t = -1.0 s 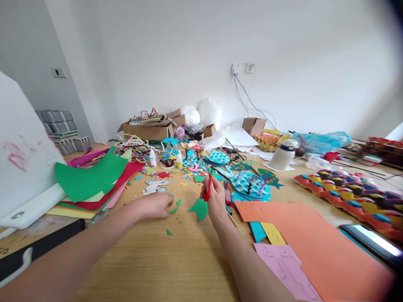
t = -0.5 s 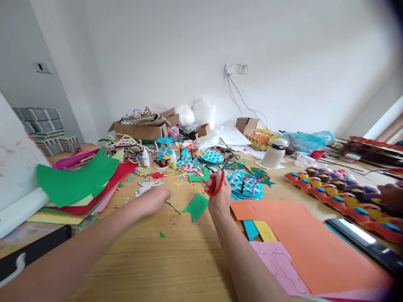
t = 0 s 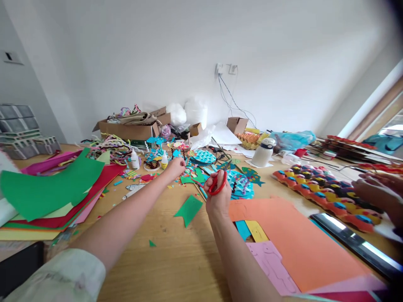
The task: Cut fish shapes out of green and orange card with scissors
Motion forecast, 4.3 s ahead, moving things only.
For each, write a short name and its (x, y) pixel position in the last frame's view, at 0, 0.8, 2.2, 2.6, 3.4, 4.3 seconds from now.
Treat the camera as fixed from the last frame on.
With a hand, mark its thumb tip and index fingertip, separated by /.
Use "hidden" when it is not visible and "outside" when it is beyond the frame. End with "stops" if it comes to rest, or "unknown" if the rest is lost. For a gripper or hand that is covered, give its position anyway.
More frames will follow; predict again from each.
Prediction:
red-handled scissors: (220, 178) (212, 179) (182, 189) (177, 194) (164, 207) (165, 207)
green card piece with fish outline: (189, 210) (190, 209) (153, 185) (135, 176) (124, 177) (127, 180)
right hand: (222, 170)/(213, 177) (213, 171)/(205, 179) (168, 194)/(175, 192) (170, 192)/(172, 200) (159, 206)/(162, 215) (155, 203)/(160, 217)

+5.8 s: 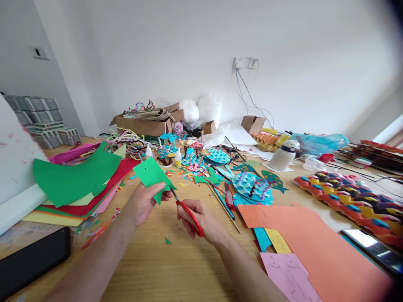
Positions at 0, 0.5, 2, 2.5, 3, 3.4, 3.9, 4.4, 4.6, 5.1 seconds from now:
green card piece with fish outline: (154, 176) (157, 174) (161, 176) (161, 176) (165, 175) stops

